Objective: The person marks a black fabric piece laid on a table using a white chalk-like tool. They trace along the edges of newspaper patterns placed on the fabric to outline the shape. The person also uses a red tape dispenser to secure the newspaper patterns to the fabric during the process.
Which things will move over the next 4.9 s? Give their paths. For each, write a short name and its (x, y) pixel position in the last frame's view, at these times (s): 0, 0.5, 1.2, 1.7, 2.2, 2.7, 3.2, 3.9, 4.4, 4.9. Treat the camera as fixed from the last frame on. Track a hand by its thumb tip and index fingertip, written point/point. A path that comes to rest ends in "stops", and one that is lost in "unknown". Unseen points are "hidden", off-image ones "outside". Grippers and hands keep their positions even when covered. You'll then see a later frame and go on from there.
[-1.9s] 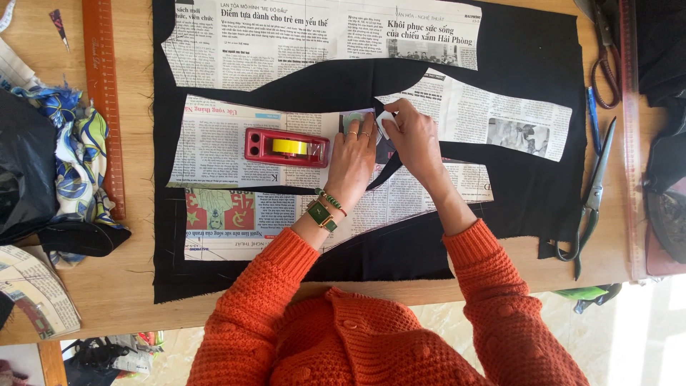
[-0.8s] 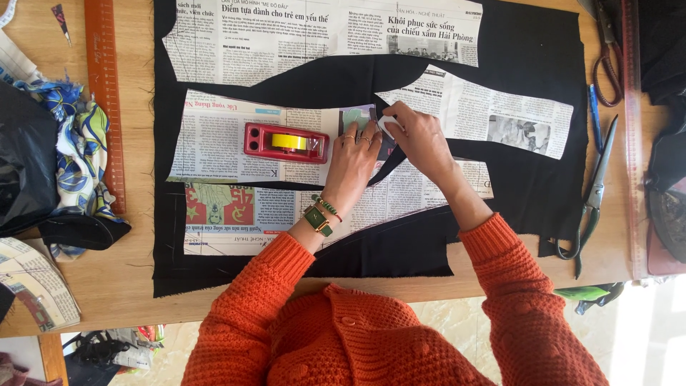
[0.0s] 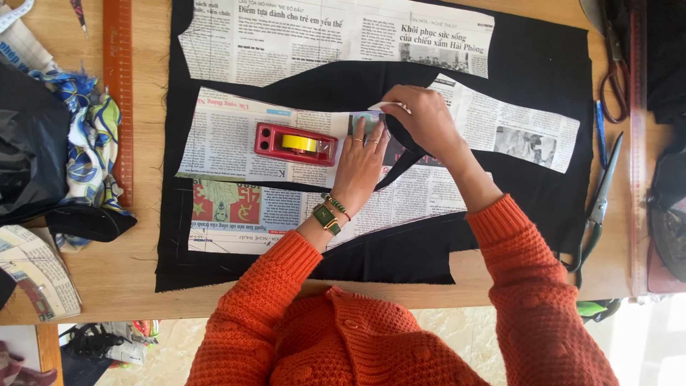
white tailor's chalk: (386, 106) (371, 108) (289, 101) (298, 102) (267, 98) (224, 88) (151, 63) (170, 171) hidden hidden
left hand: (381, 165)/(386, 132) (382, 167)/(387, 133) (382, 166)/(380, 147) (266, 143)/(265, 126) (233, 142)/(242, 114) (231, 131)/(243, 114) (226, 135)/(241, 109) (240, 171)/(220, 152) (239, 174)/(211, 142) (241, 171)/(216, 140)
right hand: (381, 108)/(382, 104) (377, 107)/(377, 104) (290, 104)/(293, 101) (301, 102)/(303, 100) (272, 98)/(272, 97) (230, 93)/(232, 86) (155, 62)/(161, 63) (166, 167)/(180, 159) (172, 156)/(182, 152) (183, 136)/(193, 132)

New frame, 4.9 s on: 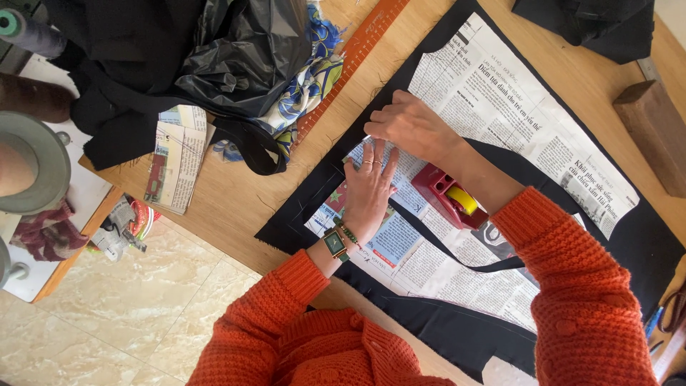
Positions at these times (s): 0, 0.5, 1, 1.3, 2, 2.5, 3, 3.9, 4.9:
white tailor's chalk: hidden hidden hidden hidden hidden (382, 233) (371, 210) hidden (427, 221)
left hand: (394, 188)/(396, 152) (401, 182)/(396, 143) (407, 177)/(402, 138) (406, 179)/(404, 130) (407, 180)/(406, 123) (374, 173)/(401, 136) (350, 162)/(378, 140) (348, 160)/(379, 134) (368, 175)/(384, 155)
right hand: (374, 132)/(386, 135) (415, 100)/(415, 112) (422, 110)/(418, 116) (426, 91)/(425, 109) (454, 84)/(440, 97) (386, 233)/(392, 233) (372, 213)/(376, 211) (386, 195)/(384, 197) (427, 224)/(427, 226)

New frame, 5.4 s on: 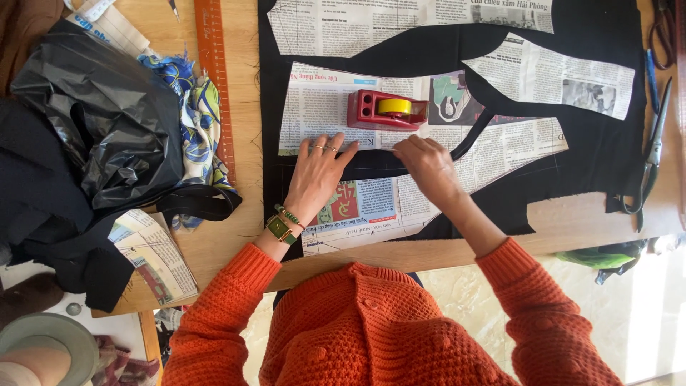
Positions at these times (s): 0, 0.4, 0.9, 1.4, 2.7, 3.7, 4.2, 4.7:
white tailor's chalk: (418, 151) (444, 154) (413, 152) (481, 152) hidden (486, 137) (482, 136) (493, 123)
left hand: (338, 164)/(355, 147) (367, 174)/(375, 151) (397, 178)/(399, 151) (399, 177)/(400, 152) (446, 120)/(454, 121) (459, 122)/(467, 123) (463, 118)/(472, 122) (461, 116)/(474, 121)
right hand: (395, 151)/(395, 153) (445, 157)/(450, 154) (413, 155)/(417, 155) (482, 153)/(487, 154) (465, 153)/(464, 158) (493, 135)/(489, 137) (490, 132)/(485, 136) (503, 120)/(498, 125)

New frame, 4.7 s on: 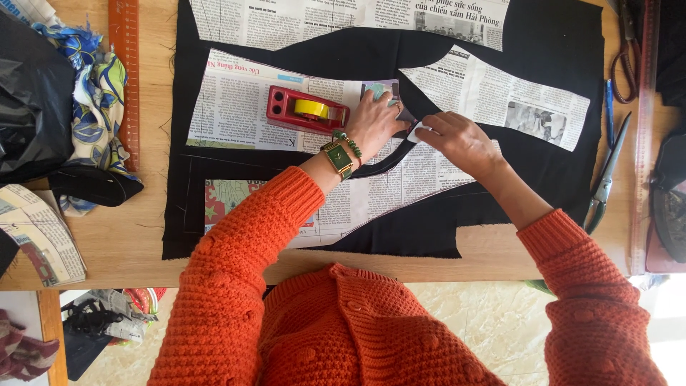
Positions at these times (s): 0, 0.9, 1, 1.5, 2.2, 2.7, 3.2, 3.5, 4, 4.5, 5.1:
white tailor's chalk: (416, 132) (428, 121) (428, 126) (414, 131) (407, 60) (312, 60) (312, 36) (357, 90) (311, 153) (305, 141) (380, 211)
left hand: (391, 121)/(406, 128) (394, 122)/(400, 127) (397, 123)/(399, 127) (394, 122)/(403, 127) (381, 127)/(393, 129) (288, 68)/(271, 66) (292, 75)/(271, 68) (255, 83)/(251, 75) (276, 162)/(285, 147) (277, 168)/(284, 152) (304, 187)/(308, 168)
right hand: (426, 129)/(422, 134) (427, 124)/(432, 109) (430, 126)/(438, 116) (414, 131)/(422, 120) (409, 57)/(416, 45) (311, 62)/(315, 46) (309, 34)/(316, 22) (346, 95)/(358, 81) (307, 152)/(313, 143) (302, 149)/(305, 139) (382, 206)/(387, 196)

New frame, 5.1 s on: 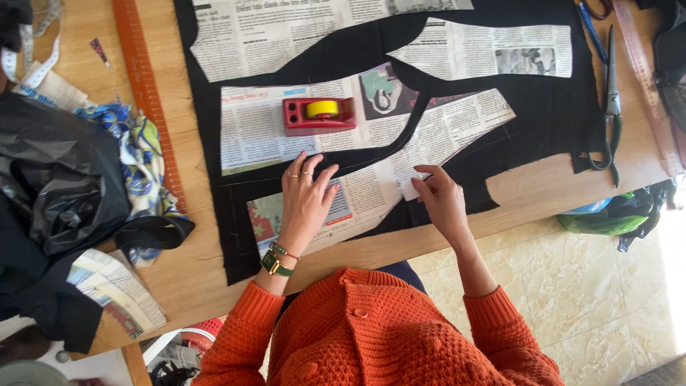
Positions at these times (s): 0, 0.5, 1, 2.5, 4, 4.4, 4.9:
white tailor's chalk: (412, 188) (433, 186) stops
red tape dispenser: (319, 115) (319, 115) (319, 115) (402, 138) (360, 143) stops
newspaper pattern with purple and green picture: (313, 119) (313, 119) (313, 119) (299, 151) (327, 207) stops
left hand: (337, 185)/(336, 167) (456, 156)/(457, 133) (408, 157)/(406, 144) (231, 203)/(232, 199) (310, 26)/outside stops
right hand: (413, 180)/(415, 171) (483, 156)/(481, 144) (489, 87)/(486, 75) (403, 160)/(406, 115) outside outside outside

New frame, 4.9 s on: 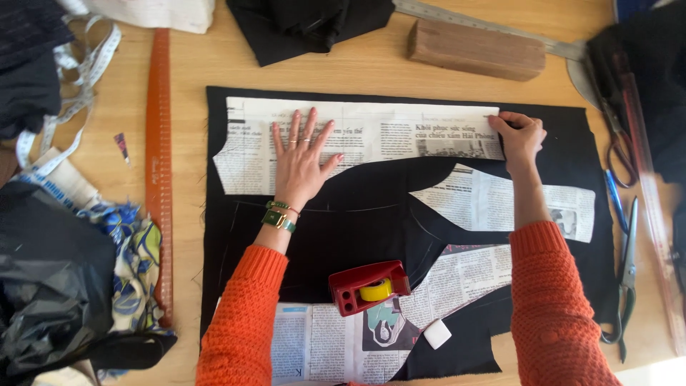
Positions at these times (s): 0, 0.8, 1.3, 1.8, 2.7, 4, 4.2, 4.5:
left hand: (343, 153)/(333, 120) (345, 153)/(334, 116) (253, 111)/(225, 110) (243, 108)/(230, 109) (236, 103)/(229, 109) (308, 131)/(251, 99) stops
right hand: (489, 118)/(502, 116) (496, 115)/(499, 120) (494, 116)/(499, 123) (495, 118)/(502, 123) (494, 121)/(500, 126) (493, 112)/(501, 119) (501, 108)/(519, 100) (423, 135)/(433, 112)

